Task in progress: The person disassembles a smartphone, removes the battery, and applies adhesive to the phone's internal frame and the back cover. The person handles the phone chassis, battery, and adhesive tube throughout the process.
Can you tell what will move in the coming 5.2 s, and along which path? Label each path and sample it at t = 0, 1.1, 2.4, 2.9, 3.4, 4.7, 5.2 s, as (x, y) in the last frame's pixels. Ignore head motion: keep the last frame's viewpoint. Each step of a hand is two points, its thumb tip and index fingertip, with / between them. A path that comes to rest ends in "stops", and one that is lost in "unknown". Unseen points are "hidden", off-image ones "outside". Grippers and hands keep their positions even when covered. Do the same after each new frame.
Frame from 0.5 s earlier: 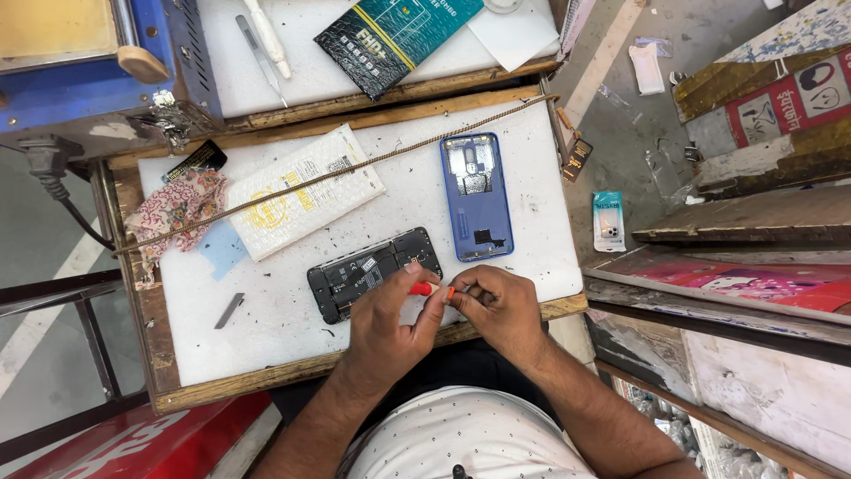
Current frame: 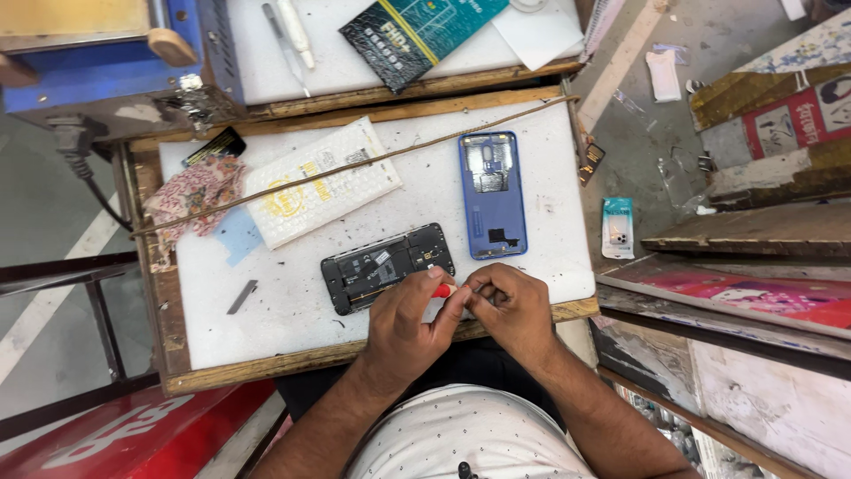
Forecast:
red screwdriver with white cap: (443, 289) (422, 260) hidden hidden hidden hidden hidden
left hand: (468, 294)/(436, 272) (438, 265)/(420, 248) (448, 267)/(465, 237) (438, 269)/(460, 253) (443, 269)/(473, 245) (444, 269)/(460, 252) (442, 280)/(467, 258)
right hand: (465, 293)/(472, 286) (496, 278)/(490, 294) (529, 286)/(529, 275) unknown

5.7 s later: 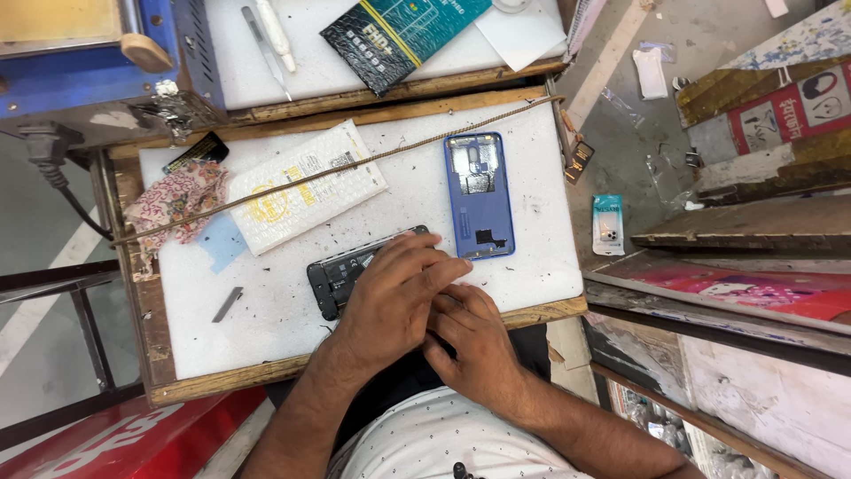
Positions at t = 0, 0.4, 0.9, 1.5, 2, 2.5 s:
black phone chassis: (374, 273) (374, 273) (374, 273) (377, 266) (396, 260) (403, 250)
red screwdriver with white cap: hidden hidden hidden (327, 284) (373, 304) (383, 286)
left hand: (440, 278)/(460, 257) (430, 279)/(447, 256) (436, 276)/(449, 249) (340, 300)/(324, 259) (386, 335)/(373, 280) (387, 310)/(374, 280)
right hand: (426, 341)/(421, 315) (424, 339)/(421, 318) (427, 337)/(422, 318) (418, 344)/(421, 299) (403, 323)/(398, 261) (418, 317)/(408, 287)

